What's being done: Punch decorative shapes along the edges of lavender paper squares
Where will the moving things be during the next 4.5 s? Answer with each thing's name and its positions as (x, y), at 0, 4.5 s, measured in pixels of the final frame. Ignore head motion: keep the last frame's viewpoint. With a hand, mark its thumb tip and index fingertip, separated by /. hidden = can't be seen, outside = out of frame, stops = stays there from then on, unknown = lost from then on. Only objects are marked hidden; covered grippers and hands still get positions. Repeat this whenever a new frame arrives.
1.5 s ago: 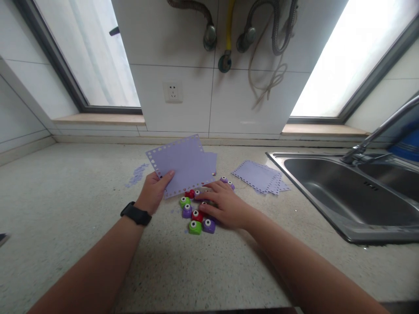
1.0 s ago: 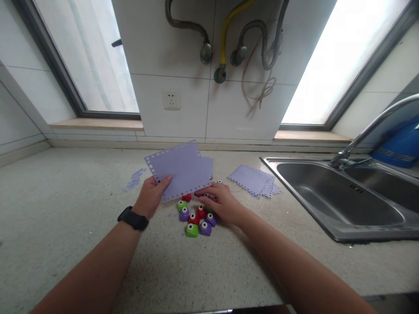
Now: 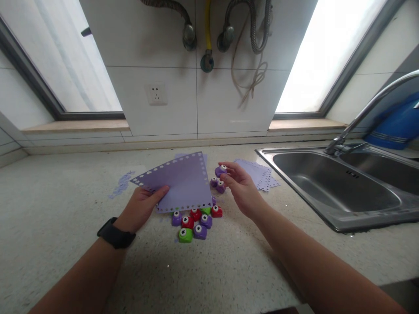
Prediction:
lavender paper square with punched edges: (180, 182) (162, 191)
purple craft punch: (221, 171) (219, 201)
left hand: (170, 186)/(172, 187) (162, 189)/(169, 184)
right hand: (221, 175)/(219, 166) (211, 215)/(219, 193)

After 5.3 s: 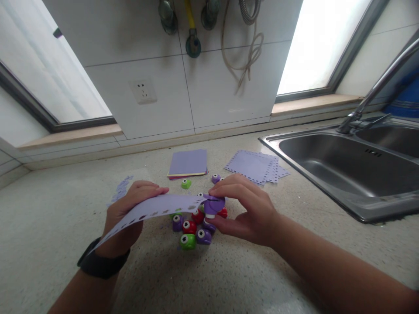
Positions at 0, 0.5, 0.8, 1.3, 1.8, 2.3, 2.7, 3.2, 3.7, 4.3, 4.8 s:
lavender paper square with punched edges: (157, 208) (168, 195) (172, 190) stops
purple craft punch: (214, 207) (211, 194) stops
right hand: (208, 220)/(209, 198) (210, 206)/(207, 187) (205, 200)/(204, 196) (208, 200)/(205, 195) stops

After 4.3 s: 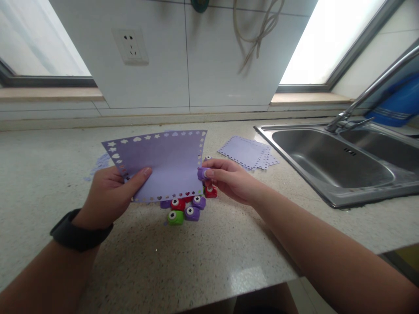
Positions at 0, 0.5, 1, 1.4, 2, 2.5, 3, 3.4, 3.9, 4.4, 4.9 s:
right hand: (203, 173)/(201, 173) (203, 175)/(201, 173) (203, 176)/(199, 173) (202, 177)/(199, 174) (201, 177)/(199, 176) (200, 179)/(199, 177) (201, 183)/(199, 180) (201, 184)/(201, 182) (203, 178)/(200, 176) stops

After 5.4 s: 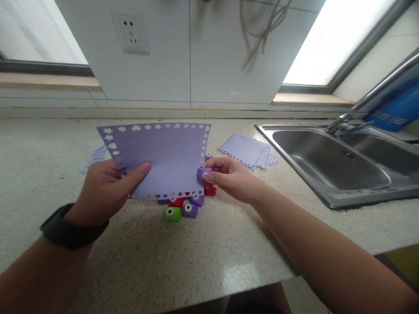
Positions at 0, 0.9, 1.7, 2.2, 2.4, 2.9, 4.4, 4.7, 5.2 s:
purple craft punch: (204, 174) (204, 175) (207, 174) (204, 174) (203, 175) (203, 175) (208, 177) (207, 176) (214, 161)
left hand: (147, 169)/(152, 165) (147, 169)/(151, 166) (147, 169)/(151, 164) (146, 168)/(150, 165) (147, 168)/(150, 165) (148, 169)/(151, 165) (154, 169)/(158, 166) (154, 167)/(157, 168) (151, 161)/(153, 162)
right hand: (202, 177)/(200, 174) (203, 177)/(201, 175) (205, 176)/(201, 172) (202, 177)/(203, 177) (201, 178)/(202, 176) (201, 178)/(201, 176) (200, 182)/(211, 174) (200, 182)/(209, 175) (211, 158)/(212, 162)

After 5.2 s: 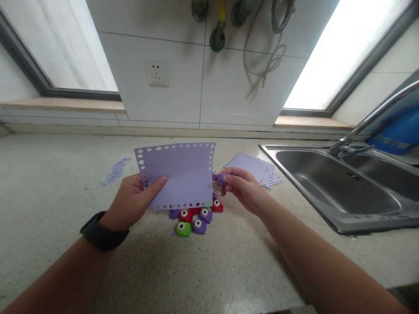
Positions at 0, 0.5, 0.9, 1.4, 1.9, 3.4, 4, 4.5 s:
lavender paper square with punched edges: (179, 175) (171, 168) (169, 163) (173, 168) (183, 181) (180, 179) (178, 176) (175, 171)
red craft punch: (217, 207) (217, 207) (217, 207) (217, 207) (217, 207) (217, 207) (218, 207) (225, 176)
left hand: (169, 178)/(169, 179) (161, 169)/(163, 167) (158, 166)/(162, 162) (162, 169)/(164, 168) (172, 181)/(171, 184) (172, 180)/(171, 183) (169, 176)/(170, 177) (168, 174)/(166, 176)
right hand: (220, 178)/(220, 181) (216, 185)/(217, 187) (216, 186)/(217, 191) (218, 177)/(217, 182) (216, 177)/(217, 192) (220, 187)/(221, 194) (219, 214)/(220, 208) (221, 184)/(224, 174)

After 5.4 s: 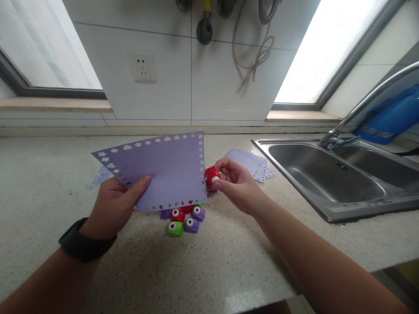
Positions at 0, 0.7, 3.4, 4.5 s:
red craft punch: (212, 178) (206, 185) stops
right hand: (212, 182)/(216, 171) (203, 192)/(204, 179) (203, 198)/(201, 187) (202, 195)/(202, 184)

